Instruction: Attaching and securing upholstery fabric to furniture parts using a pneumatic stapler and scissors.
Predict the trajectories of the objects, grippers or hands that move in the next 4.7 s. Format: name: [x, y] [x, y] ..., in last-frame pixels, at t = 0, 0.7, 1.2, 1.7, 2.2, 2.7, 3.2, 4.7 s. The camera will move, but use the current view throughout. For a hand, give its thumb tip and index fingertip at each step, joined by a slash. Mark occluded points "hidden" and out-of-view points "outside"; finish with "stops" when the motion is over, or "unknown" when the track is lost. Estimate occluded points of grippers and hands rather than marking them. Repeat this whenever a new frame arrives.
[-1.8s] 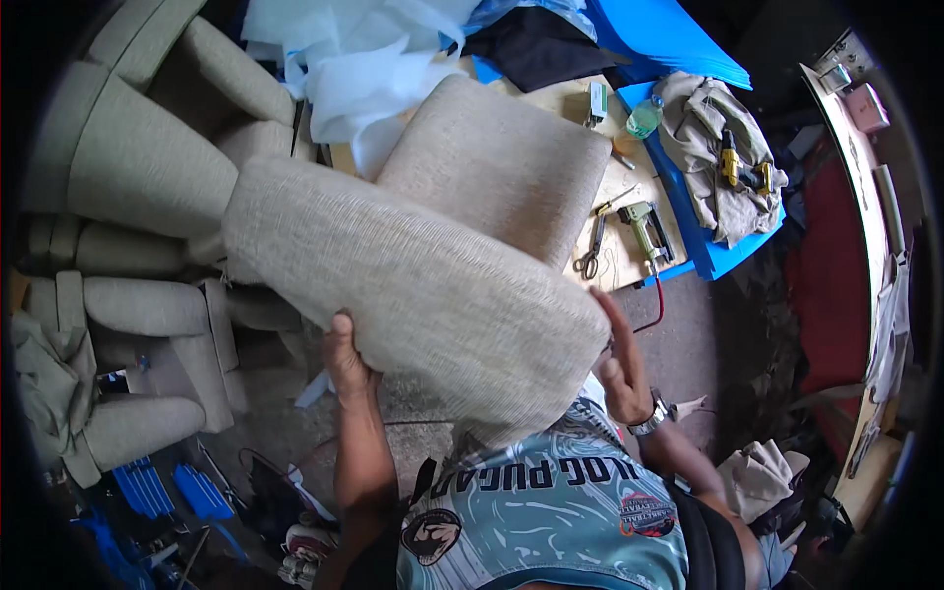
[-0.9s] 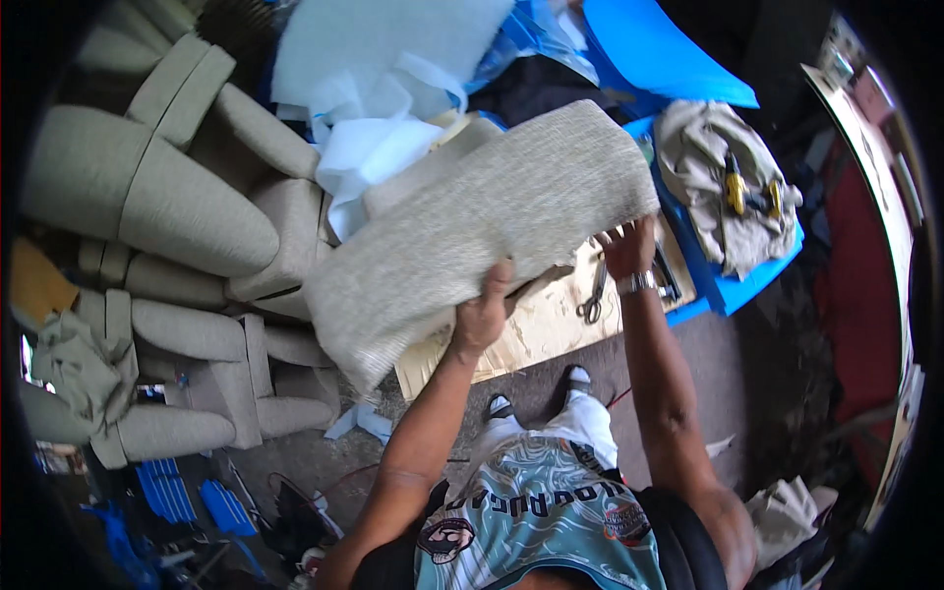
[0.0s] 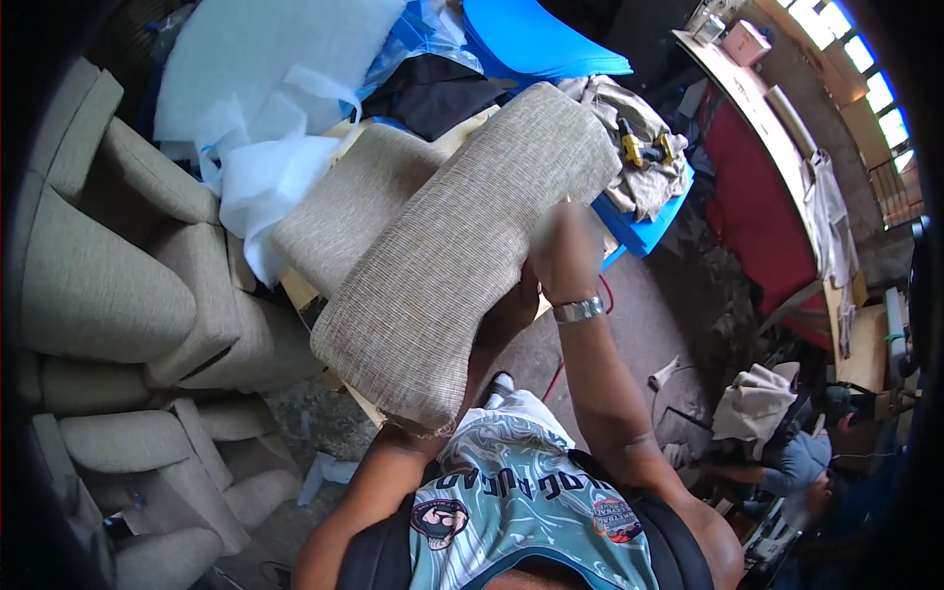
beige upholstered chair section: [450, 251] [465, 246] [490, 270] [454, 271] [461, 259] [502, 248] [527, 255] [397, 201]
left hand: [536, 271]/[514, 243] [225, 212]/[259, 154] [568, 273]/[587, 200] [509, 314]/[564, 243] [518, 291]/[564, 228] [412, 250]/[446, 233] [517, 203]/[545, 203] [403, 207]/[407, 143]
right hand: [566, 201]/[540, 202] [565, 206]/[541, 211] [611, 239]/[579, 223] [523, 228]/[521, 233] [521, 215]/[515, 223] [597, 251]/[567, 251] [616, 257]/[594, 261] [430, 219]/[411, 232]

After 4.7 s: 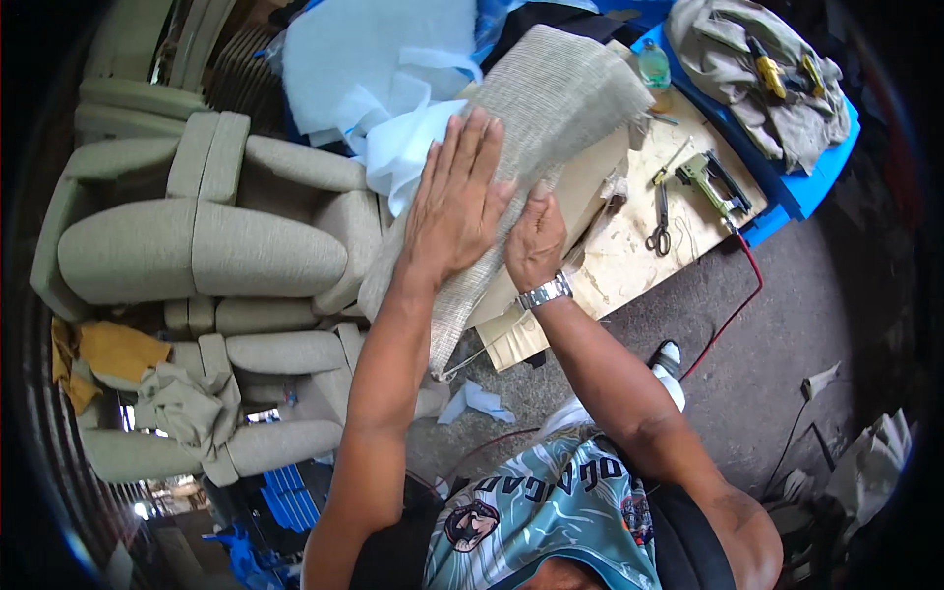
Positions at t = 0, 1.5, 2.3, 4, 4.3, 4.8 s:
beige upholstered chair section: [501, 177] [510, 187] [522, 214] [459, 201] [467, 201] [558, 246]
green pneumatic stapler: [711, 183] [698, 218] [620, 272] [724, 229] stops
left hand: [506, 180]/[494, 121] [470, 293]/[484, 209] [510, 211]/[546, 167] [554, 206]/[537, 124] [565, 196]/[530, 116] [433, 250]/[473, 250]
right hand: [538, 190]/[526, 208] [707, 246]/[708, 220] [617, 289]/[620, 260] [637, 265]/[631, 270] [588, 216]/[575, 206] [646, 281]/[616, 268]

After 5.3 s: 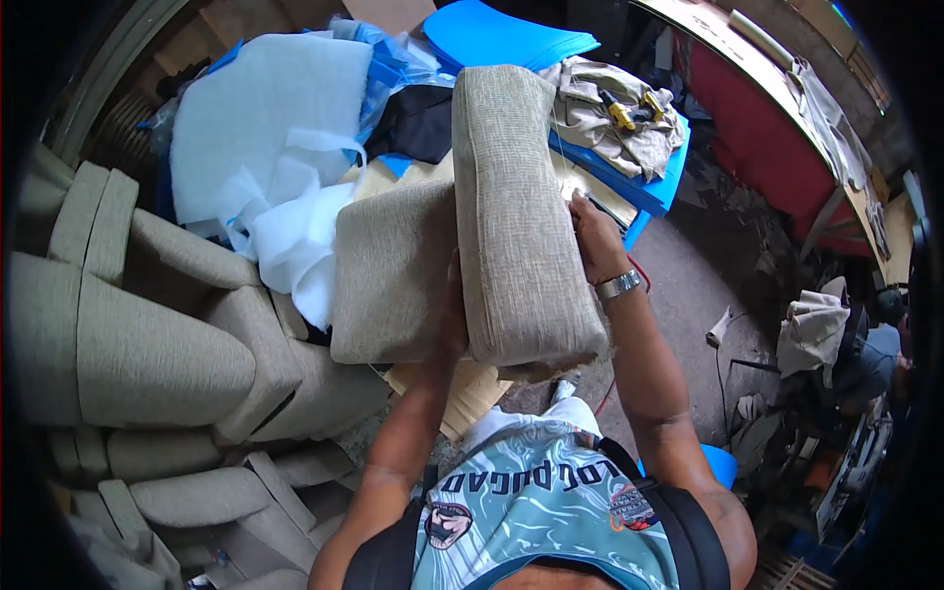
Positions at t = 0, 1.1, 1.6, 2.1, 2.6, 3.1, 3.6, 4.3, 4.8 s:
beige upholstered chair section: [494, 229] [394, 191] [392, 136] [432, 120] [458, 114] [457, 122] [406, 157] [420, 155] [475, 118]
left hand: [429, 271]/[444, 252] [376, 233]/[400, 228] [367, 143]/[370, 121] [456, 130]/[419, 88] [503, 141]/[480, 91] [512, 166]/[493, 121] [328, 139]/[366, 133] [424, 86]/[410, 69] [480, 139]/[476, 107]
right hand: [559, 194]/[533, 212] [440, 141]/[434, 158] [458, 125]/[455, 147] [478, 131]/[472, 147] [493, 135]/[489, 148] [479, 134]/[481, 141] [449, 127]/[450, 151] [463, 136]/[454, 160] [484, 130]/[485, 152]

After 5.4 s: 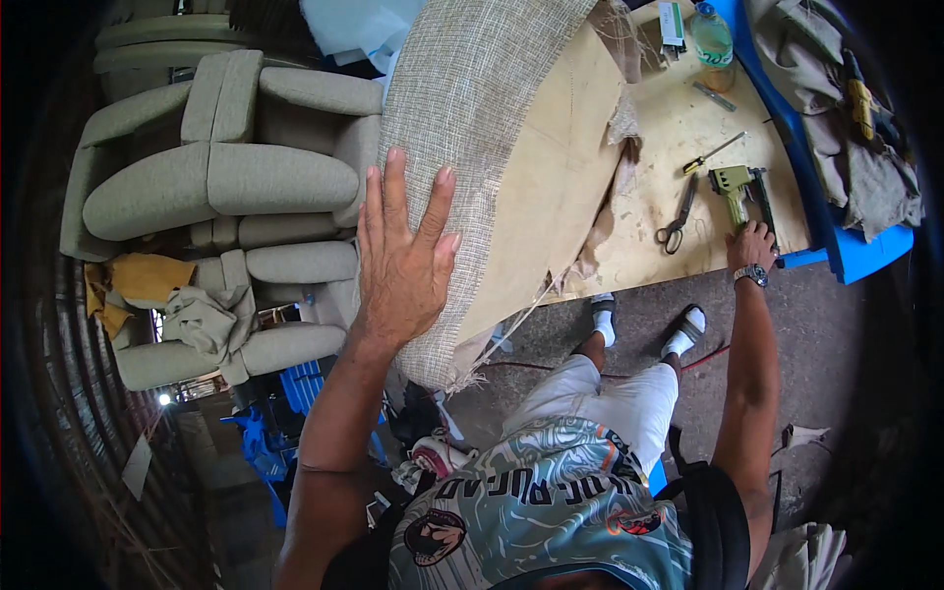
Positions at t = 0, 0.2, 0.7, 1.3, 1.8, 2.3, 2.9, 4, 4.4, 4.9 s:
beige upholstered chair section: [487, 170] [493, 169] [436, 215] [435, 223] [444, 224] [479, 199] hidden [406, 211] [393, 259] [399, 267]
green pneumatic stapler: [742, 199] [742, 198] [667, 263] [541, 237] [525, 279] [696, 207] [723, 324] [756, 207] stops
black-handled scissors: [679, 218] [679, 218] [679, 218] [679, 218] [679, 218] [679, 218] [679, 218] [673, 253] [514, 208] [528, 155]
left hand: [446, 237]/[455, 173] [453, 243]/[456, 176] [431, 260]/[420, 193] [436, 266]/[419, 200] [444, 282]/[420, 198] [448, 254]/[440, 188] unknown
right hand: [733, 237]/[751, 221] [738, 232]/[746, 213] [656, 312]/[674, 272] [510, 308]/[524, 272] [508, 337]/[514, 299] [693, 251]/[700, 209] [719, 334]/[716, 333] [661, 262]/[663, 269] [512, 232]/[501, 235] [515, 170]/[509, 182]

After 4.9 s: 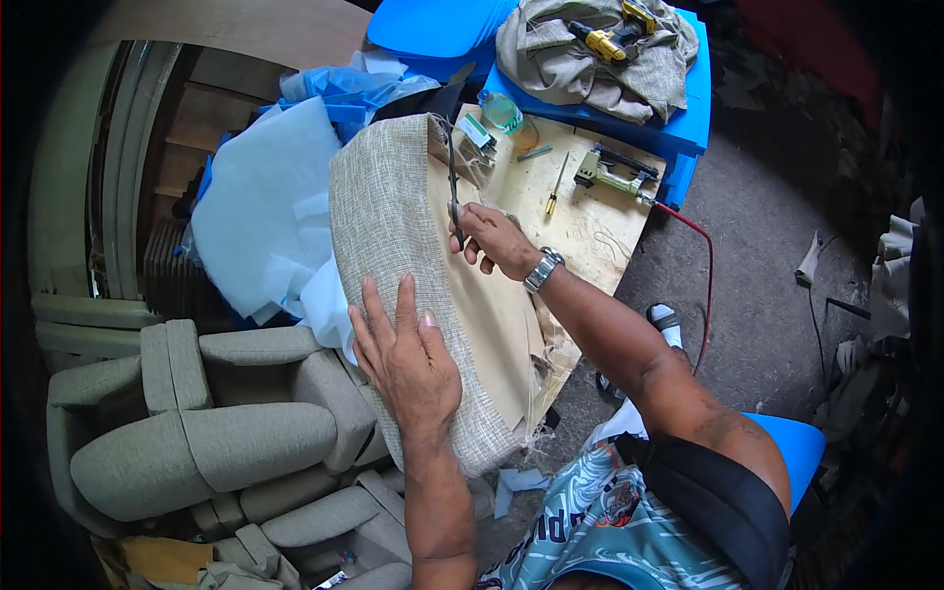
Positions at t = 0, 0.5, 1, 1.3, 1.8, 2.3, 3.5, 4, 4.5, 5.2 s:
beige upholstered chair section: [424, 294] [430, 297] [442, 333] [446, 352] [442, 367] [456, 367] [431, 295] [425, 294] [423, 301] [377, 366]
black-handled scissors: [454, 204] [497, 191] [680, 348] [680, 378] [583, 422] hidden [548, 198] [508, 208] [577, 230] [523, 280]
right hand: [453, 211]/[455, 234] [493, 184]/[494, 198] [689, 374]/[701, 364] [721, 399]/[725, 371] [656, 398]/[620, 364] [777, 273]/[769, 263] [541, 200]/[548, 204] [524, 202]/[516, 236] [579, 254]/[588, 248] [451, 352]/[451, 356]

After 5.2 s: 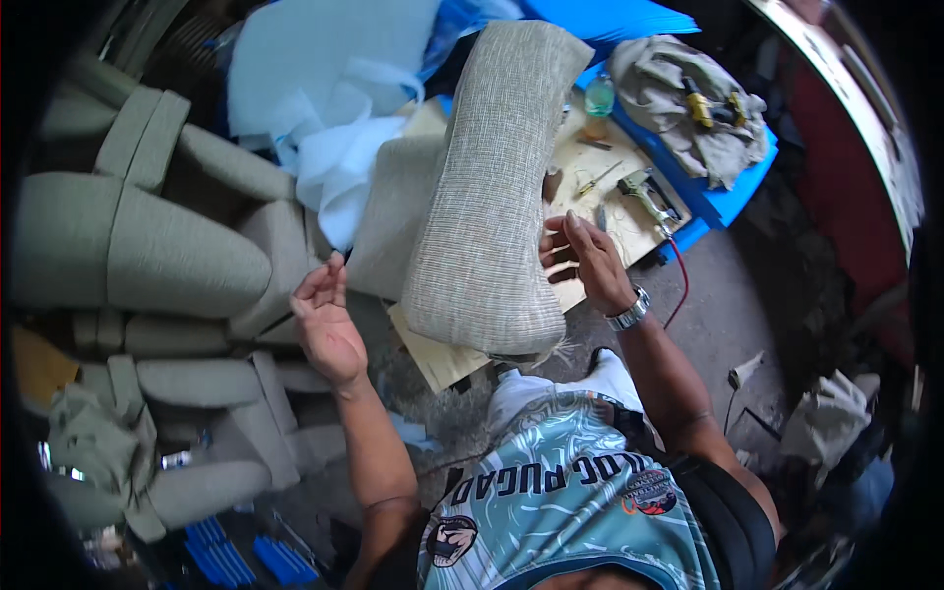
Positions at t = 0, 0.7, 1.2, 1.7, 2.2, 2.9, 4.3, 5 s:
beige upholstered chair section: [475, 199] [471, 202] [486, 179] [493, 173] [486, 178] [522, 155] [483, 182] [498, 170]
left hand: [316, 309]/[340, 262] [398, 277]/[425, 234] [374, 260]/[439, 184] [378, 264]/[445, 175] [416, 285]/[469, 174] [588, 326]/[589, 215] [478, 98]/[491, 67] [534, 224]/[559, 201]
right hand: [579, 220]/[553, 230] [546, 246]/[537, 245] [567, 202]/[544, 214] [576, 190]/[557, 203] [576, 208]/[559, 216] [595, 212]/[577, 231] [551, 196]/[542, 216] [585, 249]/[559, 248]

